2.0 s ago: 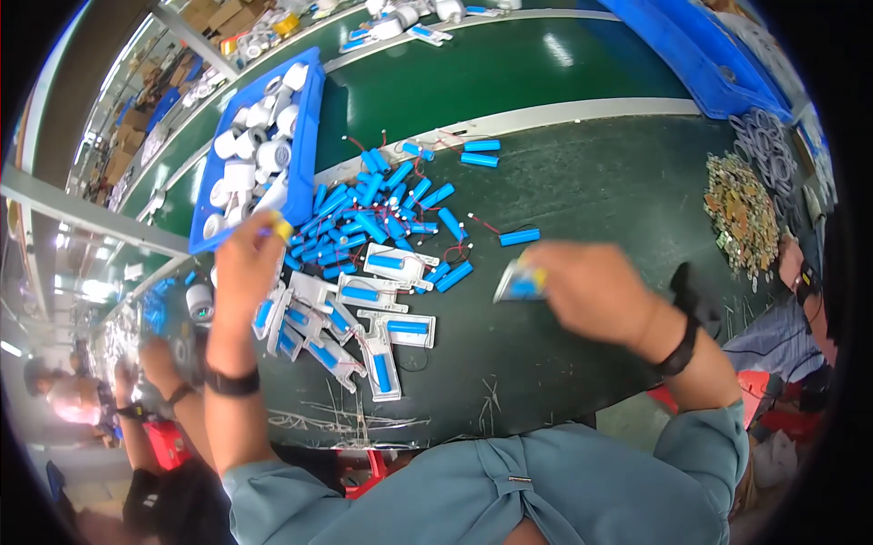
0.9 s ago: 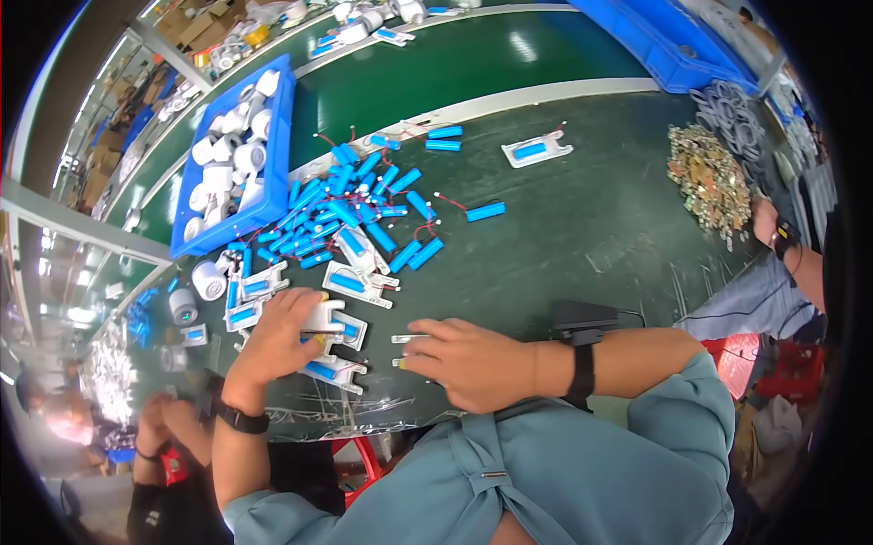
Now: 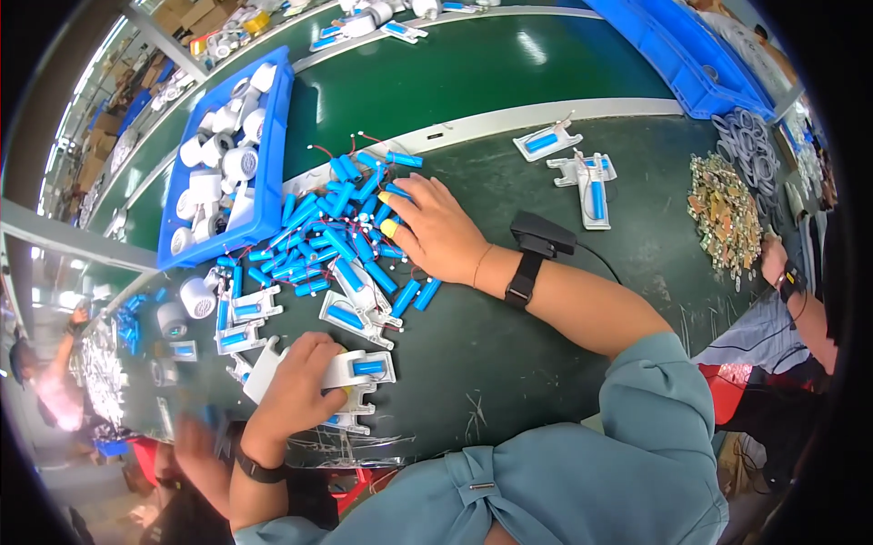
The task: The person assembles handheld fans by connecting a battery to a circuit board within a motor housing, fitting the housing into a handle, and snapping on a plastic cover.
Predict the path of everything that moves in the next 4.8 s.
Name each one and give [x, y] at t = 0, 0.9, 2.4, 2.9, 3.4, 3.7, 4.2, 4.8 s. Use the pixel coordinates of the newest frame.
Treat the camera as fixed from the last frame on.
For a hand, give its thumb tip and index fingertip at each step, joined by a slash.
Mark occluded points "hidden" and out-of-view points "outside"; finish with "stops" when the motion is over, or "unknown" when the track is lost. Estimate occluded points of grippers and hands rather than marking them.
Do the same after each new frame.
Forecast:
pair of white handle shells with batteries: [355, 300] [442, 416] [524, 230] stops
white handle shell with blue battery: [341, 420] [341, 420] [434, 381] hidden hidden hidden hidden hidden
white handle shell with blue battery: hidden hidden [228, 358] [253, 367] [221, 359] stops
bunch of white handle shells with batteries: [307, 368] [261, 346] [286, 367] [297, 388] [301, 394] [325, 419] [362, 420] [463, 321]
left hand: [335, 392]/[337, 355] [275, 362]/[265, 313] [266, 375]/[251, 352] [241, 369]/[227, 356] [211, 358]/[194, 341] [319, 445]/[294, 413] [355, 450]/[346, 426] [447, 387]/[461, 363]
right hand: [392, 232]/[389, 194] [479, 402]/[455, 400] [414, 420]/[387, 416] [468, 226]/[432, 210] [335, 413]/[300, 385] [360, 430]/[331, 411] [402, 436]/[373, 435] [497, 366]/[493, 354]

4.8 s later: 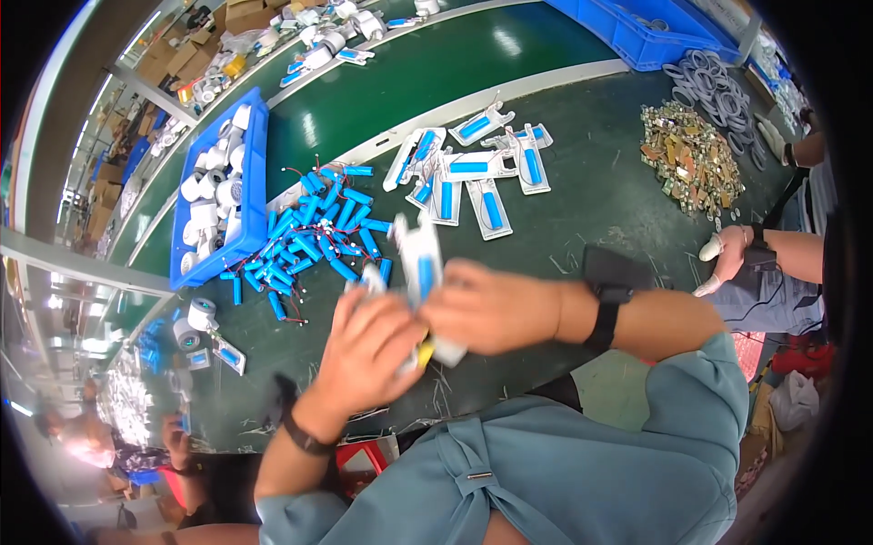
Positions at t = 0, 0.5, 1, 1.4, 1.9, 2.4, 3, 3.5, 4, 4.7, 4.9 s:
bunch of white handle shells with batteries: [420, 293] [481, 185] [486, 191] [495, 200] stops
round white fan motor housing: hidden hidden [181, 218] [119, 235] [114, 333] [266, 360] [400, 289] [415, 311] [406, 286] [402, 271] hidden
round white fan motor housing: hidden hidden hidden [163, 241] [196, 303] [339, 393] [339, 393] [339, 393] [358, 380] [354, 396] [339, 399]
white handle shell with blue battery: hidden hidden hidden hidden [181, 288] [340, 355] [354, 357] [323, 326] [345, 316] [335, 331] [339, 329]
left hand: [413, 355]/[416, 327] [310, 174]/[295, 143] [187, 226]/[166, 215] [122, 245]/[108, 235] [109, 378]/[89, 325] [241, 376]/[256, 343] [347, 386]/[353, 345] [313, 344]/[320, 324] [376, 397]/[328, 359] [361, 420]/[336, 379] [358, 433]/[323, 365]
right hand: [456, 331]/[450, 320] [494, 213]/[474, 164] [494, 231]/[478, 183] [422, 296]/[392, 256] [287, 320]/[268, 253] [393, 372]/[372, 362] [400, 310]/[398, 270] [417, 325]/[420, 291] [421, 308]/[410, 259] [367, 326]/[347, 322] [374, 318]/[350, 311]

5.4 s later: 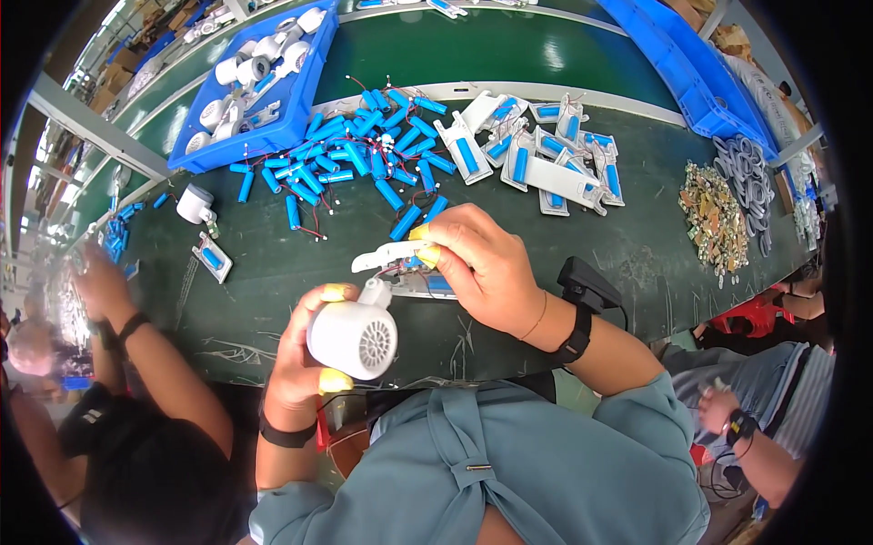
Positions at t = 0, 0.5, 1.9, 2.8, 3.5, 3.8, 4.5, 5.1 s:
round white fan motor housing: hidden hidden [557, 284] [540, 263] stops
round white fan motor housing: [353, 339] [327, 323] hidden [352, 303] stops
white handle shell with blue battery: [393, 255] [468, 271] [458, 349] [447, 324] [439, 355] [440, 350] [452, 311] [431, 306]
left hand: [350, 389]/[345, 288] [268, 352]/[335, 273] [516, 286]/[508, 232] [380, 354]/[388, 327] [395, 367]/[416, 350] [392, 368]/[415, 349] [382, 328]/[395, 308] [372, 336]/[384, 316]
right hand: [434, 254]/[425, 238] [488, 253]/[478, 258] [480, 387]/[468, 373] [465, 324]/[445, 302] [455, 324]/[430, 291] [440, 389]/[435, 325] [478, 313]/[463, 289] [463, 338]/[453, 291]

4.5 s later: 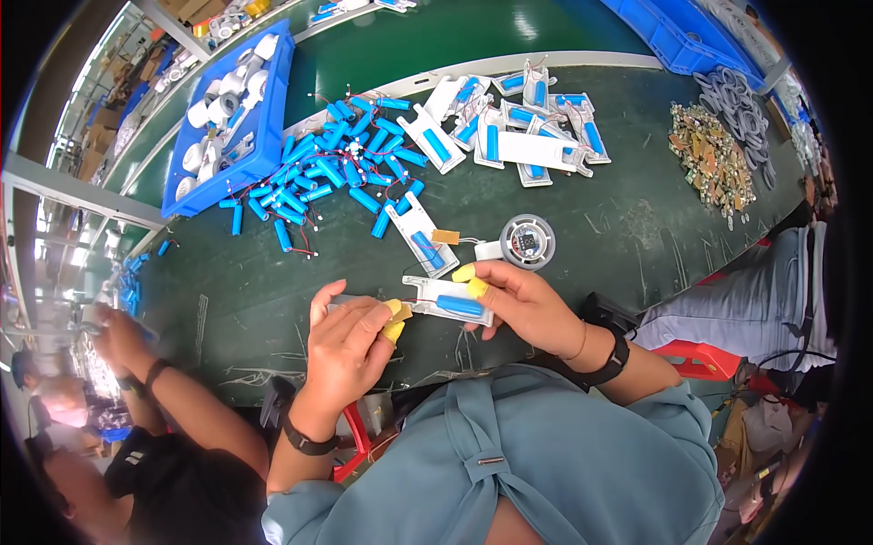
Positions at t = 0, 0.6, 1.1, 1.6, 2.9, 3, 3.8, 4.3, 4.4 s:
round white fan motor housing: [344, 305] [344, 305] [334, 327] [358, 306] [345, 285] [346, 282] [395, 265] [402, 251] [402, 251]
white handle shell with blue battery: [450, 301] [431, 300] [408, 313] [385, 326] stops
left hand: [383, 329]/[389, 308] [374, 339]/[380, 318] [392, 371]/[392, 351] [384, 367]/[384, 348] [381, 365]/[355, 334] [378, 364]/[353, 334] [389, 346]/[388, 326] [396, 331]/[387, 317] [395, 332]/[387, 318]
right hand: [475, 299]/[457, 278] [466, 326]/[448, 281] [393, 332]/[352, 288] [392, 332]/[360, 273] [391, 312]/[380, 247] [382, 316]/[371, 247] [408, 294]/[397, 224] [414, 281]/[409, 212] [414, 282]/[408, 213]

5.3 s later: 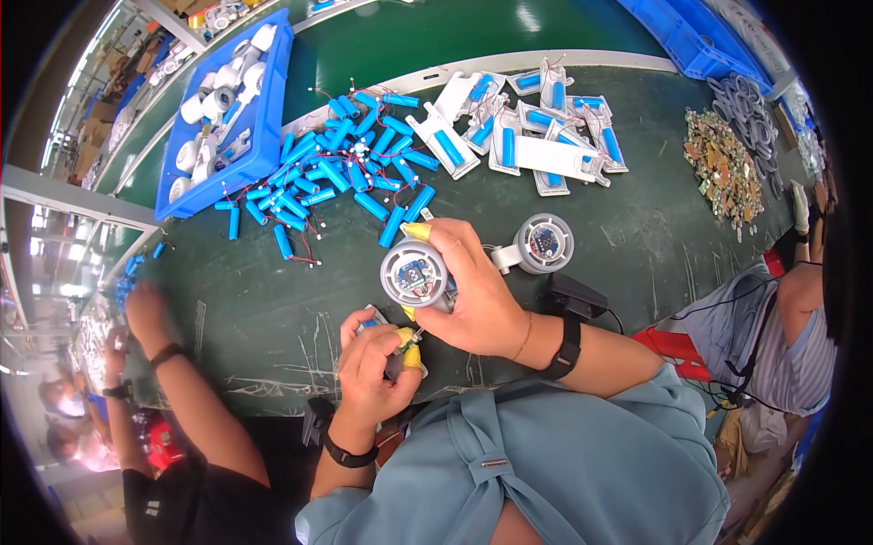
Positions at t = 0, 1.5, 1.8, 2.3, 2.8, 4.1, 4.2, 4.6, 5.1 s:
round white fan motor housing: [544, 243] [544, 243] [544, 243] [544, 243] [544, 243] [490, 241] stops
round white fan motor housing: hidden [414, 278] [366, 328] [128, 168] hidden hidden hidden hidden hidden
white handle shell with blue battery: [394, 341] [394, 341] [360, 389] [132, 193] hidden hidden hidden hidden hidden
left hand: [411, 355]/[402, 341] [409, 368]/[407, 337] [323, 372]/[315, 335] [114, 184]/[109, 176] [116, 190]/[117, 192] [397, 283]/[391, 268] [397, 284]/[389, 269] [393, 284]/[384, 263] [397, 287]/[390, 259]

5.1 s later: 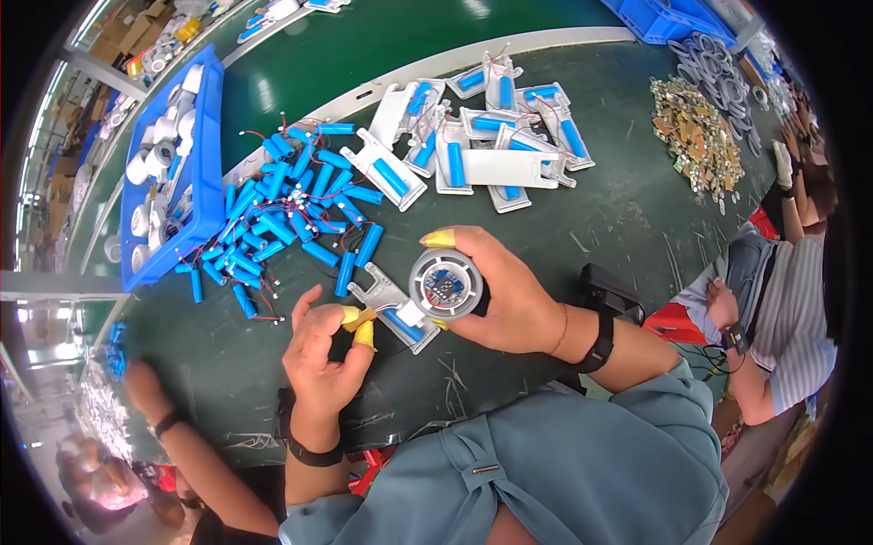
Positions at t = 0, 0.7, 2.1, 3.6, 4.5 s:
round white fan motor housing: [446, 283] [444, 286] [443, 289] [169, 346] hidden
white handle shell with blue battery: [397, 312] [397, 312] [397, 312] [156, 384] hidden
left hand: [363, 332]/[348, 312] [355, 332]/[344, 308] [354, 341]/[352, 317] [103, 352]/[104, 324] [160, 153]/[150, 135]
right hand: [446, 310]/[434, 239] [445, 311]/[436, 241] [445, 314]/[432, 244] [460, 361]/[418, 317] [459, 332]/[436, 302]

